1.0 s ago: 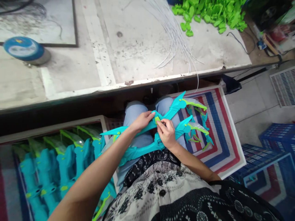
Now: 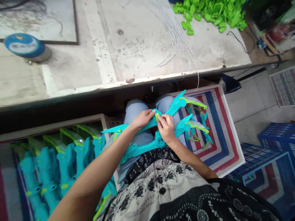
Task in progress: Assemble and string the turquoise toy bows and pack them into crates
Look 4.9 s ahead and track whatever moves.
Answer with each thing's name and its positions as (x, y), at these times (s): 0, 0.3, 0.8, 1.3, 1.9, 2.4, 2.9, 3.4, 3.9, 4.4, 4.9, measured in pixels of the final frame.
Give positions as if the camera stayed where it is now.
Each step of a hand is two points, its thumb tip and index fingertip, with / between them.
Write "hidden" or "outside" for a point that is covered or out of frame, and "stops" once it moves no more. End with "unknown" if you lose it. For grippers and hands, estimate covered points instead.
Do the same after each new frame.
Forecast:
turquoise toy bow: (155, 118) (156, 118) (157, 119) (156, 119) (156, 119) (156, 119) (156, 119) (154, 120) (152, 116) (149, 118) (144, 119)
turquoise toy bow: (159, 141) (159, 141) (159, 141) (159, 141) (158, 141) (159, 142) (159, 139) (159, 142) (156, 141) (181, 116) (151, 144)
green plastic cap: (190, 32) (190, 32) (190, 32) (197, 35) (160, 142) (161, 143) (161, 139) (161, 143) (159, 146) hidden hidden
left hand: (159, 110)/(155, 117) (161, 114)/(156, 117) (162, 112)/(156, 117) (154, 115)/(152, 115) (159, 136)/(158, 140) (159, 136)/(159, 140) (162, 138)/(159, 136) (156, 147)/(157, 147) (148, 139)/(147, 133) (197, 133)/(194, 109) (164, 142)/(169, 133)
right hand: (158, 120)/(155, 116) (159, 117)/(160, 111) (180, 67)/(177, 71) (200, 31)/(193, 48) (161, 142)/(158, 144) (161, 140)/(156, 134) (158, 144)/(159, 133) (154, 127)/(149, 111) (149, 131)/(146, 115) unknown

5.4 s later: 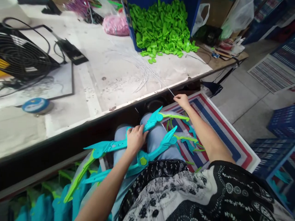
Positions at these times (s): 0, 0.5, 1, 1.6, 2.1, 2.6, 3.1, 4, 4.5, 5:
white bowstring: (168, 88) (179, 88) (160, 92) (171, 93) (136, 137) (139, 143) (145, 139) stops
white bowstring: hidden hidden hidden hidden hidden hidden (178, 101) (169, 101) (159, 155) (150, 168)
left hand: (147, 131)/(144, 125) (166, 118)/(167, 118) (176, 113)/(176, 111) (175, 112)/(174, 115) (89, 159)/(93, 161) (94, 150)/(94, 148) (189, 147)/(188, 144) (199, 142)/(198, 142) (125, 168)/(122, 180) (112, 199)/(116, 191)
right hand: (174, 98)/(173, 99) (183, 105)/(185, 107) (180, 105)/(180, 107) (177, 109)/(175, 103) (179, 111)/(178, 102) (166, 77)/(169, 82) (200, 135)/(200, 136) (196, 139)/(196, 138) (198, 139)/(202, 128) (128, 177)/(121, 173)

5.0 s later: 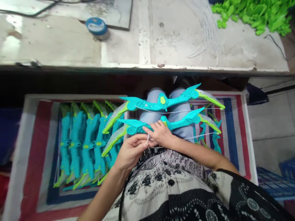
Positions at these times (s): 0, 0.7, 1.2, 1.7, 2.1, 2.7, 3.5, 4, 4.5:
turquoise toy bow: (164, 125) (173, 123) (172, 123) (162, 135) (150, 148) (124, 141) (122, 149) (136, 151) (163, 138)
white bowstring: (184, 139) (168, 126) (169, 127) (175, 147) (161, 147) (161, 143) (161, 141) (157, 143) (161, 149)
left hand: (150, 144)/(148, 139) (108, 101)/(110, 102) (107, 98)/(110, 100) (101, 116)/(96, 112) (96, 127)/(91, 125) (78, 121)/(83, 124) (68, 125)/(74, 129) (86, 130)/(90, 133) (103, 150)/(109, 145)
right hand: (150, 134)/(145, 127) (165, 128)/(158, 119) (164, 128)/(157, 118) (147, 122)/(144, 117) (88, 125)/(99, 125) (80, 131)/(88, 134) (76, 125)/(70, 126) (84, 127)/(89, 131) (103, 143)/(108, 143)

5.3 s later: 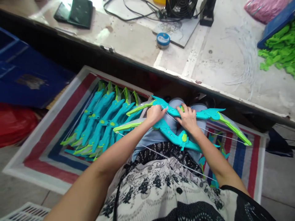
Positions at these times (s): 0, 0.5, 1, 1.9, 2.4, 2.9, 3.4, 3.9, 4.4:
turquoise toy bow: (182, 112) (183, 114) (184, 114) (194, 112) stops
white bowstring: (207, 131) (205, 133) (203, 136) (195, 119) (193, 117) (186, 113) stops
left hand: (167, 109)/(163, 114) (165, 105)/(165, 109) (165, 102)/(164, 106) (144, 102)/(144, 102) (152, 102)/(152, 104) (145, 88)/(144, 90) (137, 82)/(137, 85) (137, 80)/(136, 86) (139, 79)/(137, 85)
right hand: (175, 116)/(176, 106) (175, 117)/(176, 108) (176, 117)/(178, 108) (190, 114)/(186, 110) stops

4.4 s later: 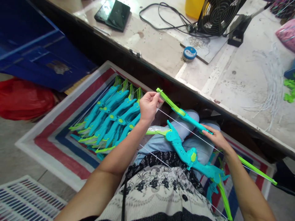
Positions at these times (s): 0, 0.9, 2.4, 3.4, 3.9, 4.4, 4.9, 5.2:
turquoise toy bow: (205, 130) (188, 125) (175, 144) (189, 139) (193, 143) (202, 142) (207, 136) (207, 145)
turquoise toy bow: (192, 160) (192, 160) (192, 160) (192, 160) (192, 160) (192, 160) (195, 154) (191, 155)
white bowstring: (210, 145) (183, 139) (150, 122) (155, 123) (153, 127) (186, 152) (206, 124) (212, 121)
white bowstring: (170, 167) (170, 167) (170, 167) (170, 167) (170, 167) (170, 167) (179, 161) (188, 127)
left hand: (161, 91)/(158, 96) (159, 100)/(156, 98) (151, 105)/(150, 106) (155, 110)/(153, 111) (154, 115)/(155, 116) (122, 127)/(124, 130) (185, 145)/(190, 144) (183, 149)/(184, 143)
right hand: (201, 131)/(198, 126) (156, 97)/(157, 99) (150, 104)/(149, 104) (155, 108)/(154, 111) (155, 113)/(153, 116) (191, 130)/(194, 123) (202, 135)/(199, 127) (203, 140)/(197, 132)

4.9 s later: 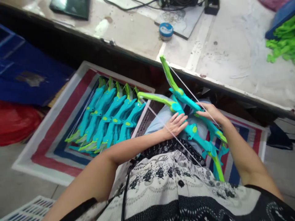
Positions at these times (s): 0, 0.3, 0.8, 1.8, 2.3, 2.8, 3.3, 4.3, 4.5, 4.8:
turquoise toy bow: (199, 110) (197, 118) (192, 116) (176, 115) (107, 139) (120, 132) (115, 125) (118, 127) stops
turquoise toy bow: (193, 131) (189, 134) (183, 123) (170, 123) (104, 146) (121, 133) (124, 125) stops
white bowstring: (196, 99) (198, 94) (194, 98) (194, 101) (98, 116) (107, 120) (103, 119) (102, 114) stops
white bowstring: (180, 142) (182, 110) (184, 104) (192, 109) (105, 119) (114, 122) (124, 119) stops
left hand: (182, 126)/(186, 124) (181, 130)/(181, 124) (182, 113)/(184, 109) (162, 116)/(167, 111) (101, 147)/(100, 139) (117, 136)/(116, 131) (110, 132)/(110, 127) unknown
right hand: (195, 113)/(192, 107) (196, 116)/(190, 111) (203, 98)/(202, 100) (209, 113)/(210, 112) (170, 103)/(169, 103) (163, 102)/(164, 103) (152, 95)/(152, 95) (111, 54)/(102, 43) (112, 55)/(102, 43) (111, 57)/(105, 45)

